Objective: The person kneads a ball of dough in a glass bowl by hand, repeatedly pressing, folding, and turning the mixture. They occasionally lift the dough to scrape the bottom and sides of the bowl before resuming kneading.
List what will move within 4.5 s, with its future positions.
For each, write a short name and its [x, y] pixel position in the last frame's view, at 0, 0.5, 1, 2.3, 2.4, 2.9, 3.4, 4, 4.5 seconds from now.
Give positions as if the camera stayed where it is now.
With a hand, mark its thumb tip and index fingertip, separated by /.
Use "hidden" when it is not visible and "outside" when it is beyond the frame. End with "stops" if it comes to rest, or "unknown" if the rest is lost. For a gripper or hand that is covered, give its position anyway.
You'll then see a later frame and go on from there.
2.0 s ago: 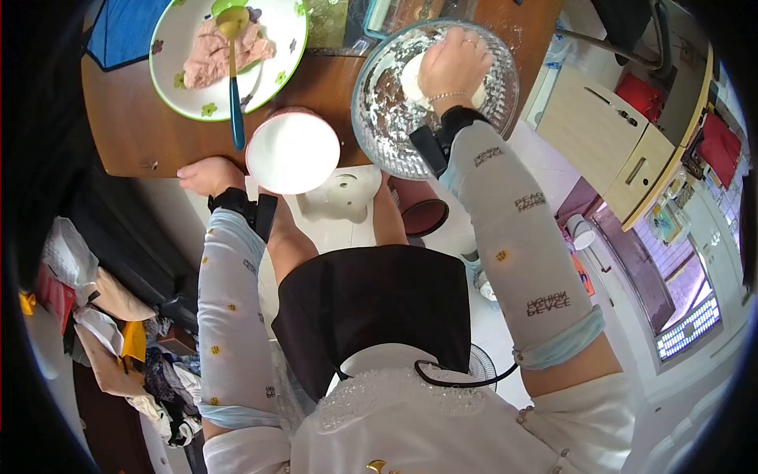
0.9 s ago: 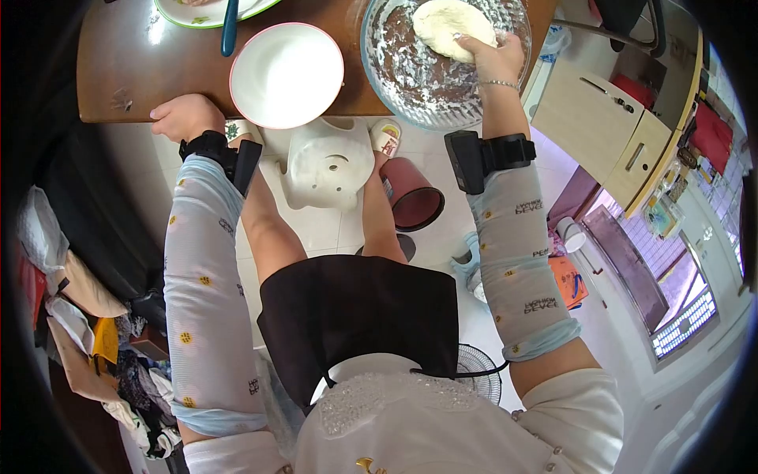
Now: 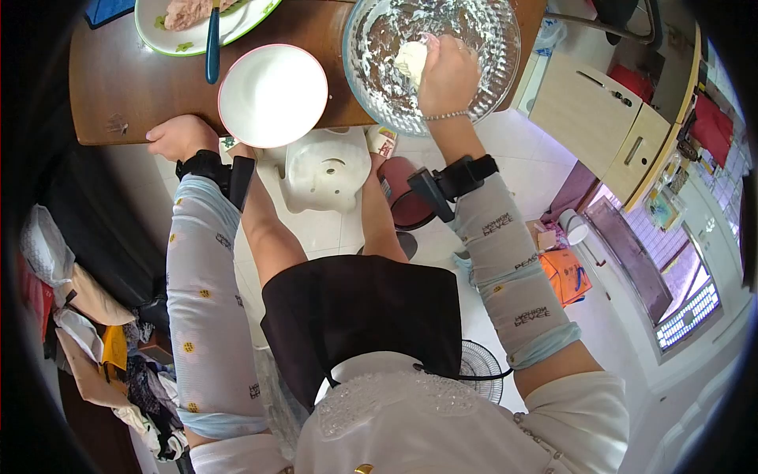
ball of white dough: [420, 62] [413, 46] [423, 39] [466, 61] [458, 67] [458, 67] [409, 84] [421, 90] [421, 62]
right hand: [426, 39]/[435, 50] [419, 27]/[429, 17] [427, 15]/[434, 1] [519, 40]/[522, 44] [557, 49]/[564, 52] [529, 37]/[496, 17] [409, 80]/[425, 38] [428, 57]/[443, 68] [425, 18]/[431, 26]

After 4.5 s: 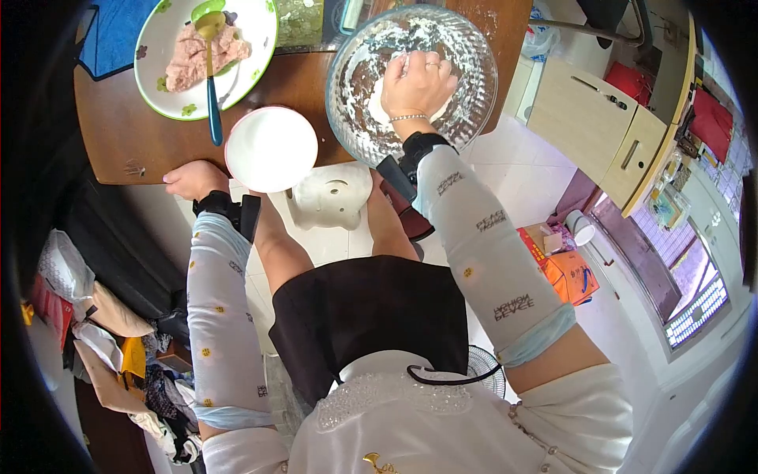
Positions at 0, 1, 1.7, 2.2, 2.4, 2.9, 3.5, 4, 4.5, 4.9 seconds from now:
ball of white dough: [400, 102] [410, 109] [391, 53] [388, 132] [438, 103] [433, 68] [444, 83] stops
right hand: [402, 58]/[408, 65] [426, 111]/[441, 94] [384, 54]/[411, 39] [406, 143]/[392, 118] [444, 122]/[442, 95] [430, 90]/[452, 59] [365, 134]/[364, 95] [346, 96]/[366, 57] [334, 104]/[360, 67] [330, 115]/[358, 78]

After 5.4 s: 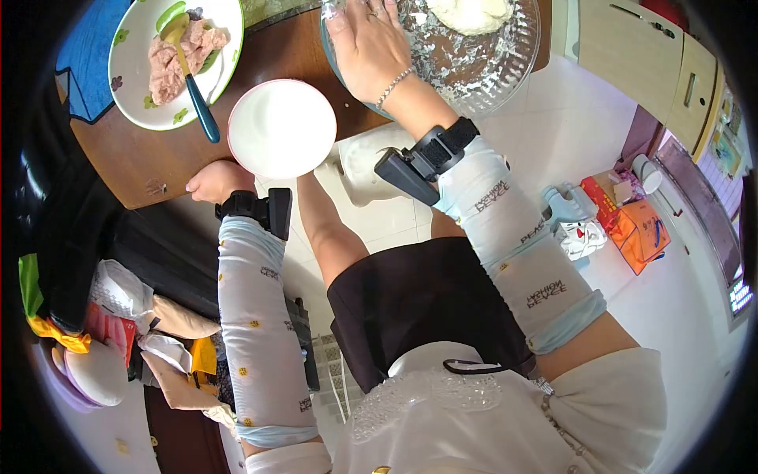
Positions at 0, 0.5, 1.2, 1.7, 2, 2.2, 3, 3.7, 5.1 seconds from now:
ball of white dough: [469, 11] [469, 11] [469, 11] [469, 11] [469, 11] [469, 11] [469, 11] outside [474, 44]
left hand: [189, 188]/[206, 177] [189, 188]/[206, 174] [189, 184]/[208, 174] [367, 159]/[373, 138] [377, 96]/[362, 75] [370, 96]/[359, 75] [366, 94]/[358, 74] [369, 94]/[364, 77] [372, 93]/[357, 68]
right hand: [329, 18]/outside [330, 53]/[366, 10] [297, 68]/[355, 0] [355, 84]/[366, 32] [350, 49]/[340, 6] [398, 106]/[377, 65] [428, 96]/[397, 69] [450, 24]/outside [454, 62]/[501, 28]

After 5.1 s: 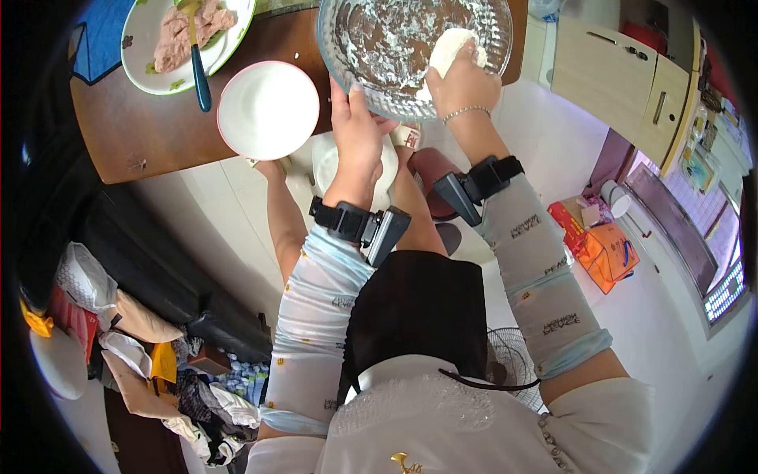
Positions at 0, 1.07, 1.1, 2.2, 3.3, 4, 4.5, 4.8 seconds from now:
ball of white dough: [454, 55] [371, 63] [371, 63] [405, 22] [359, 52] [415, 70] [397, 31] [374, 69]
right hand: [434, 68]/[479, 41] [369, 86]/[351, 59] [367, 87]/[350, 61] [415, 2]/outside [345, 15]/[352, 15] [429, 75]/[426, 34] outside [363, 42]/[363, 23]

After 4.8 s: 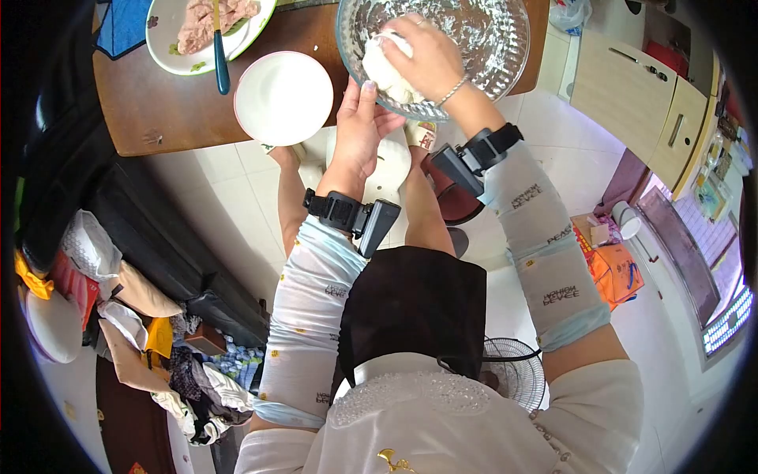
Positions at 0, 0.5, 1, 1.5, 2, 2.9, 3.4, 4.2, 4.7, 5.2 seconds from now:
ball of white dough: [391, 66] [376, 61] [448, 21] [438, 26] [403, 70] [429, 24] [402, 56] [441, 30] [449, 44] [427, 26]
left hand: [371, 83]/[368, 70] [372, 85]/[368, 73] [369, 83]/[370, 72] [368, 84]/[371, 75] [368, 88]/[370, 80] [369, 81]/[371, 71] [370, 84]/[370, 72] [370, 86]/[369, 72] [442, 87]/[421, 60] [404, 50]/[402, 48]
right hand: [381, 40]/[382, 21] [364, 46]/[368, 40] outside outside [389, 53]/[401, 59] [486, 13]/[482, 22] [402, 37]/[416, 46] outside [485, 18]/[486, 28] outside

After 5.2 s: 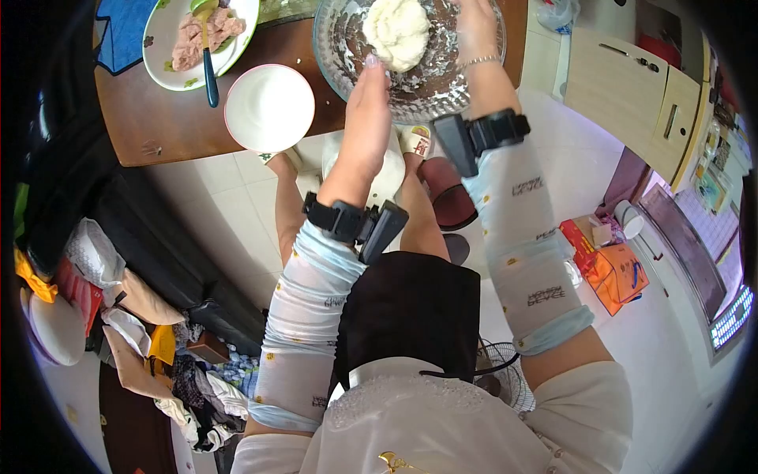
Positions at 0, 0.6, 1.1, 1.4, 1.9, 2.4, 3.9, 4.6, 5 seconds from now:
ball of white dough: [397, 32] [393, 78] [392, 65] [403, 64] [416, 90] [409, 71] [376, 49] [393, 29] [389, 26]
left hand: [373, 57]/[377, 56] [359, 104]/[340, 101] [360, 107]/[340, 100] [365, 107]/[344, 103] [365, 103]/[349, 100] [367, 101]/[350, 98] [371, 110]/[362, 103] [370, 110]/[333, 101] [371, 41]/[352, 39]
right hand: outside [387, 48]/[408, 53] [391, 17]/[400, 21] outside/[413, 6] [400, 80]/[417, 52] [391, 22]/[406, 40] [369, 45]/[379, 38] [376, 4]/outside outside/[425, 1]

